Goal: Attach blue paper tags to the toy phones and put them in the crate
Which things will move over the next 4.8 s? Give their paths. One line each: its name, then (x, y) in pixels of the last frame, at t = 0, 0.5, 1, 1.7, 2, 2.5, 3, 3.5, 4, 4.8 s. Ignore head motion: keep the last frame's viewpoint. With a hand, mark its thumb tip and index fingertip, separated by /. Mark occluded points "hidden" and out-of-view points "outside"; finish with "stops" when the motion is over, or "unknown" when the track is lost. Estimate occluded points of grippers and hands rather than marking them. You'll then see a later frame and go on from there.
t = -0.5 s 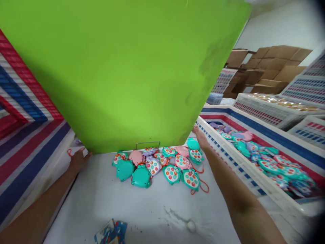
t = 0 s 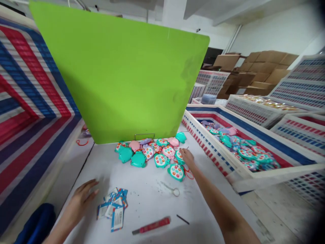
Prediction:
teal toy phone: (181, 138) (183, 140) (187, 143) (146, 175) stops
left hand: (96, 191)/(98, 183) (90, 216)/(93, 206) (99, 219)/(103, 210) (131, 222)/(135, 221) (146, 207)/(151, 199) (148, 204)/(150, 207) (129, 217)/(130, 225) (117, 223)/(117, 210) (117, 224)/(115, 211) (116, 228)/(112, 214)

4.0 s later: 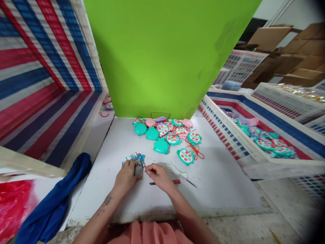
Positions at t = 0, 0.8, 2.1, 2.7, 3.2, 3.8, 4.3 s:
teal toy phone: (186, 156) (186, 156) (186, 156) (186, 156) (186, 156) (189, 156) (181, 173)
blue paper tag: (138, 171) (137, 173) (142, 173) (150, 180) (166, 177) (210, 179) (191, 158)
left hand: (137, 175)/(135, 167) (137, 178)/(133, 168) (144, 178)/(147, 172) (147, 178)/(148, 178) (167, 172)/(166, 176) (192, 160)/(186, 149) (187, 179)/(181, 164)
right hand: (148, 171)/(146, 172) (144, 176)/(142, 176) (147, 176)/(145, 179) (153, 177)/(151, 178) (168, 180)/(164, 176) (212, 178)/(207, 181) (196, 160)/(190, 159)

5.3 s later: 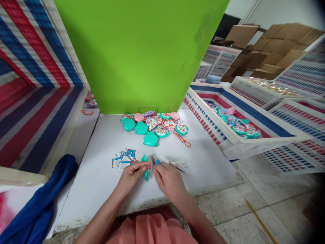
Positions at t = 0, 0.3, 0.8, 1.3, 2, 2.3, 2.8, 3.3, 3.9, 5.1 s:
teal toy phone: (145, 168) (145, 168) (148, 165) (148, 161) (143, 161) (138, 176) (133, 175) (141, 179) (235, 114) hidden
blue paper tag: (157, 162) (153, 168) hidden hidden hidden hidden hidden hidden hidden hidden
left hand: (147, 168)/(149, 164) (149, 164)/(149, 165) (151, 168)/(156, 168) (151, 177)/(159, 173) (138, 166)/(138, 164) (133, 165)/(133, 163) (133, 167)/(135, 166) (136, 169)/(136, 168) (141, 165)/(144, 163) (133, 162)/(135, 164)
right hand: (155, 169)/(154, 173) (152, 168)/(149, 164) (151, 161)/(152, 165) (148, 165)/(151, 167) (144, 163)/(142, 164) (139, 165)/(136, 168) (140, 166)/(138, 171) (141, 167)/(140, 172) (246, 107)/(245, 103) (158, 155)/(158, 155)

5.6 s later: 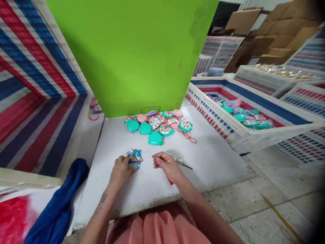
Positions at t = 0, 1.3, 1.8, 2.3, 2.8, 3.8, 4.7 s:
blue paper tag: (133, 163) (129, 165) (133, 164) (138, 168) (148, 163) (170, 146) (168, 146)
left hand: (133, 169)/(132, 160) (129, 166)/(127, 162) (135, 166)/(134, 162) (137, 165)/(135, 167) (147, 158)/(146, 161) (162, 134)/(159, 137) (161, 132)/(157, 135)
right hand: (156, 158)/(154, 158) (141, 161)/(139, 162) (139, 163)/(138, 166) (140, 165)/(139, 164) (152, 162)/(148, 162) (171, 146)/(169, 149) (171, 146)/(169, 148)

